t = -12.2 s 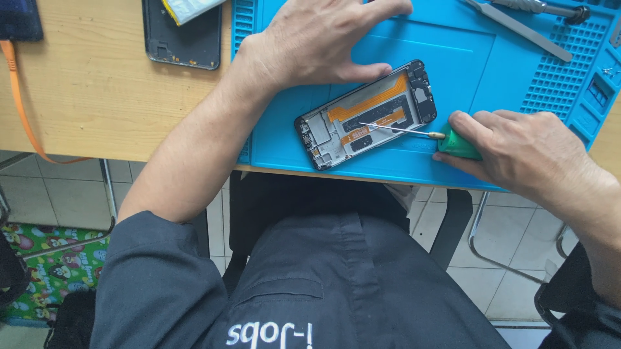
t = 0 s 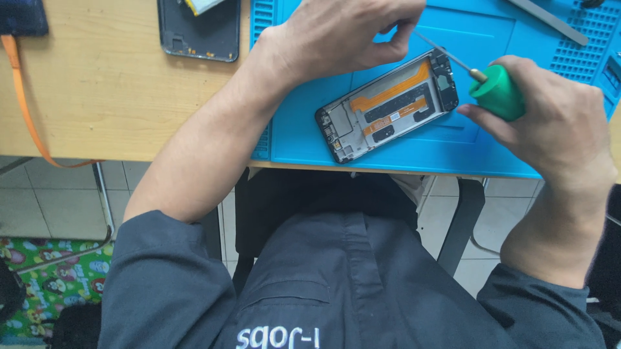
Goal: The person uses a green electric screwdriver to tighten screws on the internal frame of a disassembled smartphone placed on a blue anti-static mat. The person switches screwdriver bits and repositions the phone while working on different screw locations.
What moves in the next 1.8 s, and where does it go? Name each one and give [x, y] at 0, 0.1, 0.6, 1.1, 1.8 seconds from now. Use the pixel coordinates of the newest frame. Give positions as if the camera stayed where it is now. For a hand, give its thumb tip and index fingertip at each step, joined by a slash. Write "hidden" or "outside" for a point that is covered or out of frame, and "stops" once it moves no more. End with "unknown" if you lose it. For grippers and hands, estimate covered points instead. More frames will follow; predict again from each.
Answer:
green electric screwdriver: [499, 93] [494, 94] [501, 94] [520, 101] [534, 105]
left hand: [402, 19]/[399, 24] [401, 22]/[403, 24] [401, 16]/[410, 17] outside unknown
right hand: [462, 110]/[502, 69] [460, 111]/[497, 68] [474, 118]/[507, 70] [499, 117]/[538, 78] [521, 18]/[536, 10]

